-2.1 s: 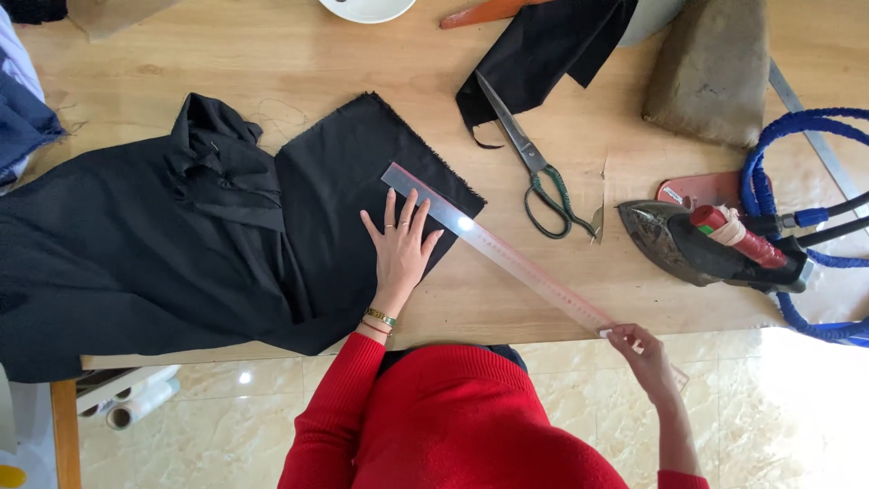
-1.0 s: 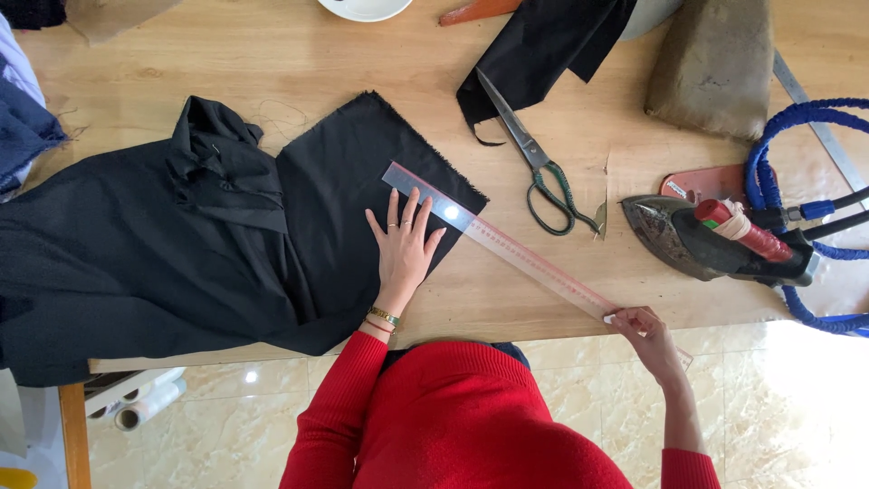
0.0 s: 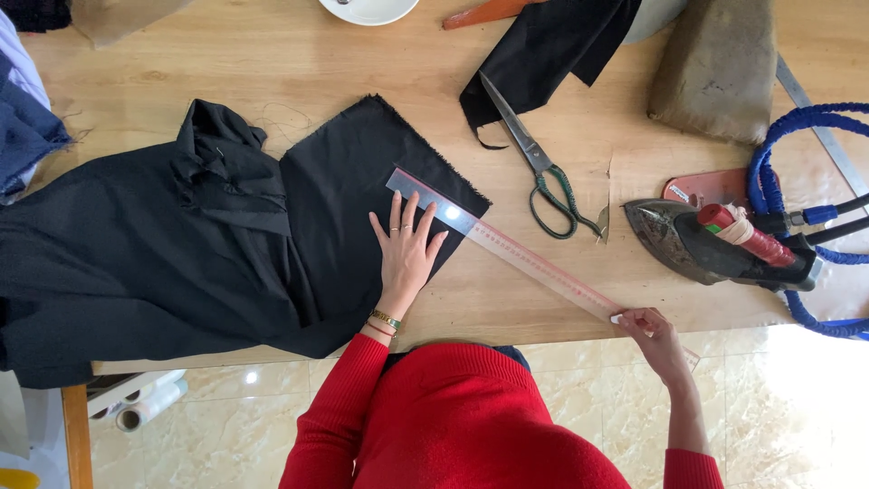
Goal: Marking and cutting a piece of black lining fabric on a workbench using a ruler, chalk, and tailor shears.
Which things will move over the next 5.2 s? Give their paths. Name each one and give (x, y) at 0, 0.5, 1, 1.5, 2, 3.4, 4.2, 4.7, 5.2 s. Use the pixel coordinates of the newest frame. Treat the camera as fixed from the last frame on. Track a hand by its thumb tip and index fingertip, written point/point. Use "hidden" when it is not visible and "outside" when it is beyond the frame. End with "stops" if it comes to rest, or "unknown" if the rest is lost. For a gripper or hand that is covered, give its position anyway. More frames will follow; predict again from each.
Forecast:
clear plastic ruler with red markings: (540, 270) (540, 264) (534, 262) (523, 260) (512, 252) (540, 293) (507, 308) (539, 257) (532, 254)
small white tailor's chalk: (616, 319) (621, 308) (603, 288) (409, 173) hidden (567, 315) (525, 335) (551, 269) (550, 268)
left hand: (446, 232)/(434, 205) (443, 230)/(434, 206) (443, 229)/(434, 206) (451, 230)/(432, 203) (455, 237)/(438, 202) (448, 283)/(440, 246) (433, 260)/(415, 227) (435, 229)/(428, 199) (432, 227)/(426, 199)
right hand: (615, 319)/(618, 317) (621, 307)/(627, 304) (603, 291)/(608, 287) (406, 175)/(404, 163) (421, 173)/(421, 175) (564, 313)/(569, 309) (526, 336)/(529, 336) (551, 269)/(558, 267) (551, 270)/(557, 267)

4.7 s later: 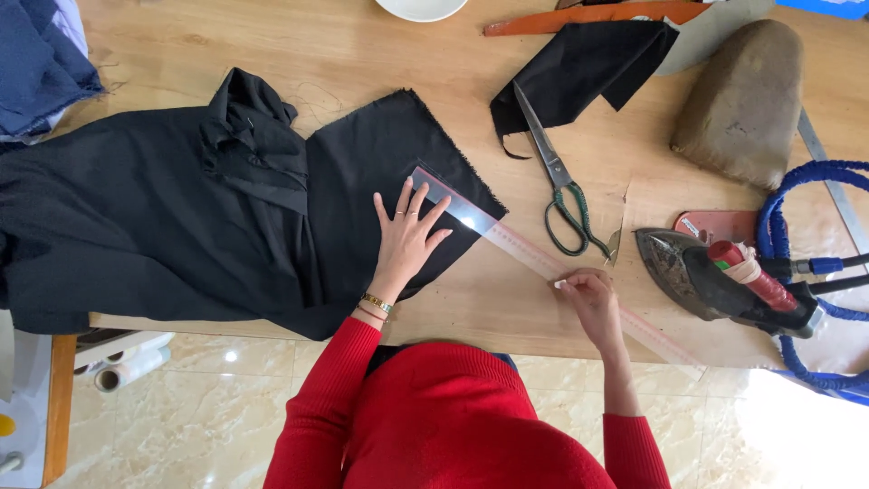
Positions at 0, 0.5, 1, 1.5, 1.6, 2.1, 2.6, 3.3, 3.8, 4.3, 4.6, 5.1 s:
clear plastic ruler with red markings: (550, 270) (544, 266) (531, 267) (527, 252) (525, 252) (526, 258) (542, 268) (548, 294) (555, 275) (531, 294) (510, 315) (502, 325)
small white tailor's chalk: (559, 284) (558, 283) (451, 186) (418, 157) (418, 158) (490, 221) (563, 286) (570, 317) (581, 307) (541, 337) (521, 351) (511, 354)
left hand: (452, 229)/(450, 198) (450, 226)/(448, 198) (450, 227)/(447, 198) (448, 224)/(445, 195) (449, 225)/(445, 194) (452, 224)/(443, 198) (453, 228)/(444, 199) (468, 263)/(460, 227) (475, 276)/(463, 243) (464, 292)/(455, 272) (452, 297)/(446, 278) (441, 301)/(439, 284)
right hand: (559, 284)/(566, 282) (560, 285)/(566, 283) (450, 192)/(451, 179) (418, 158)/(413, 149) (417, 160)/(414, 151) (426, 166)/(426, 170) (564, 287)/(567, 282) (574, 320)/(577, 316) (585, 307)/(586, 312) (545, 338)/(549, 342) (524, 352)/(527, 355) (514, 356)/(517, 361)

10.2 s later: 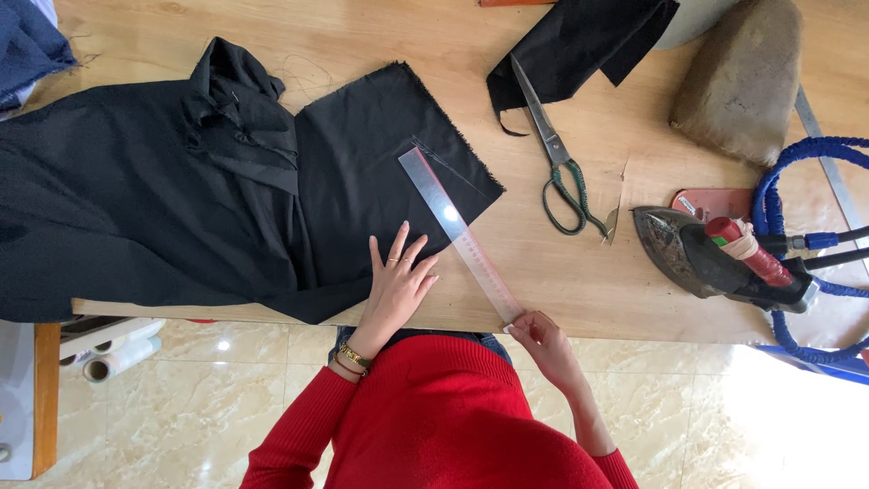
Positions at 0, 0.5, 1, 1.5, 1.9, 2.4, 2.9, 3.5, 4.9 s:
clear plastic ruler with red markings: (498, 296) (498, 297) (498, 296) (498, 297) (498, 297) (497, 296) (445, 299) (359, 317) (353, 332)
small white tailor's chalk: (508, 327) (508, 328) (509, 327) (509, 328) (509, 328) (509, 329) (463, 333) (526, 204) (460, 221)
left hand: (436, 275)/(435, 259) (437, 275)/(435, 259) (438, 275)/(435, 259) (436, 276)/(435, 258) (436, 275)/(436, 258) (437, 275)/(436, 260) (444, 323)/(446, 282) (379, 330)/(375, 304) (382, 323)/(372, 317)
right hand: (509, 330)/(513, 329) (509, 330)/(513, 329) (509, 331)/(512, 329) (508, 331)/(512, 329) (508, 331)/(513, 330) (508, 332)/(514, 331) (461, 335)/(466, 329) (532, 208)/(538, 202) (464, 220)/(460, 218)

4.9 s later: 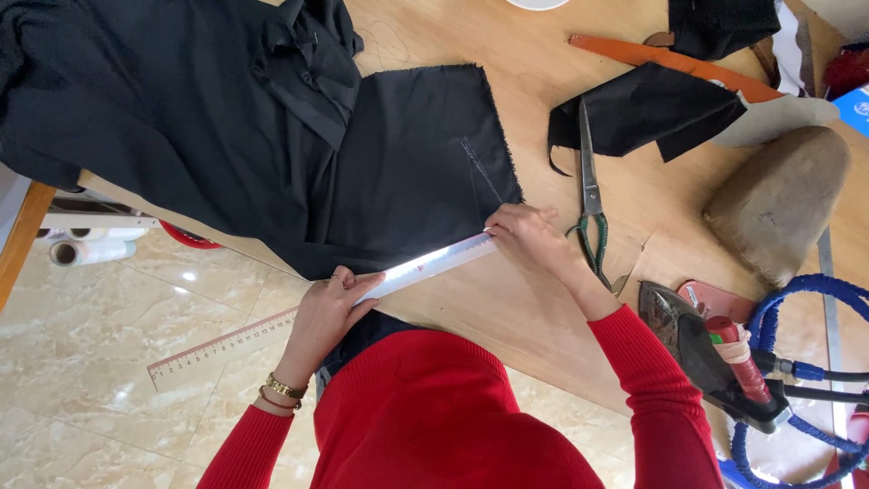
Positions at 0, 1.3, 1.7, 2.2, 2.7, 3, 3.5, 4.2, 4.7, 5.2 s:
clear plastic ruler with red markings: (350, 299) (378, 294) (498, 280) (538, 288) (555, 285) stops
small white tailor's chalk: (487, 231) (468, 318) (527, 346) (568, 344) (588, 338) (588, 336) (590, 329) (602, 317) stops
left hand: (383, 300)/(374, 291) (393, 310)/(411, 292) (470, 233)/(475, 197) (474, 213)/(480, 169) (475, 207)/(480, 171) stops
right hand: (491, 232)/(488, 228) (470, 323)/(474, 318) (528, 347)/(528, 347) (571, 341)/(567, 340) (588, 333)/(586, 334) (592, 335)/(591, 336) (593, 332)/(595, 336) (604, 320)/(604, 324) stops

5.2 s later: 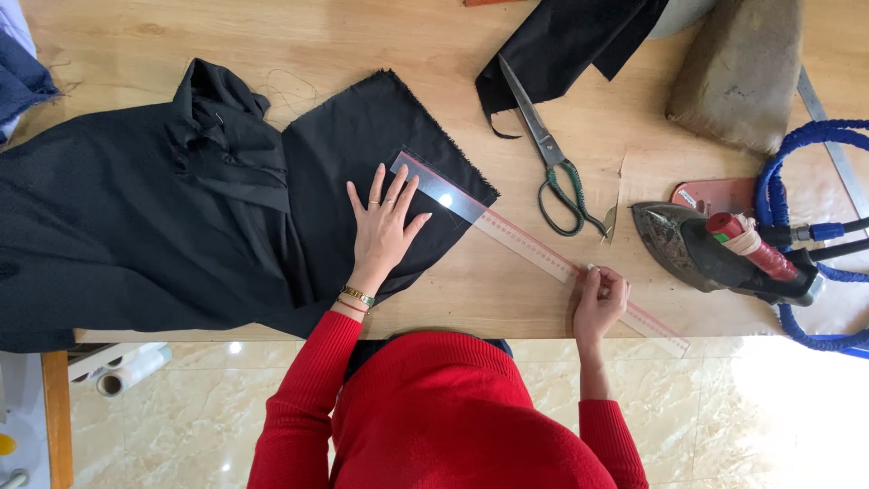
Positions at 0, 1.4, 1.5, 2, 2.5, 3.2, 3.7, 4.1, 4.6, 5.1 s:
clear plastic ruler with red markings: (538, 254) (486, 291) (486, 291) (484, 291) (476, 291) (471, 285) (471, 285) (493, 280) (519, 242) (520, 242)
small white tailor's chalk: (592, 266) (515, 307) (517, 305) (507, 281) (470, 190) (402, 142) (467, 218) (518, 277) (549, 246) (550, 246)
left hand: (429, 213)/(420, 177) (432, 211)/(401, 169) (432, 212)/(401, 169) (429, 213)/(400, 167) (431, 210)/(399, 166) (429, 213)/(398, 171) (433, 206)/(398, 168) (430, 208)/(394, 161) (433, 197)/(390, 158) (430, 190)/(392, 152)
right hand: (594, 269)/(597, 272) (519, 312)/(523, 313) (521, 309)/(523, 310) (512, 282)/(513, 282) (471, 191)/(474, 178) (401, 145)/(398, 135) (452, 228)/(450, 227) (524, 281)/(530, 278) (551, 248)/(557, 250) (553, 248)/(559, 251)

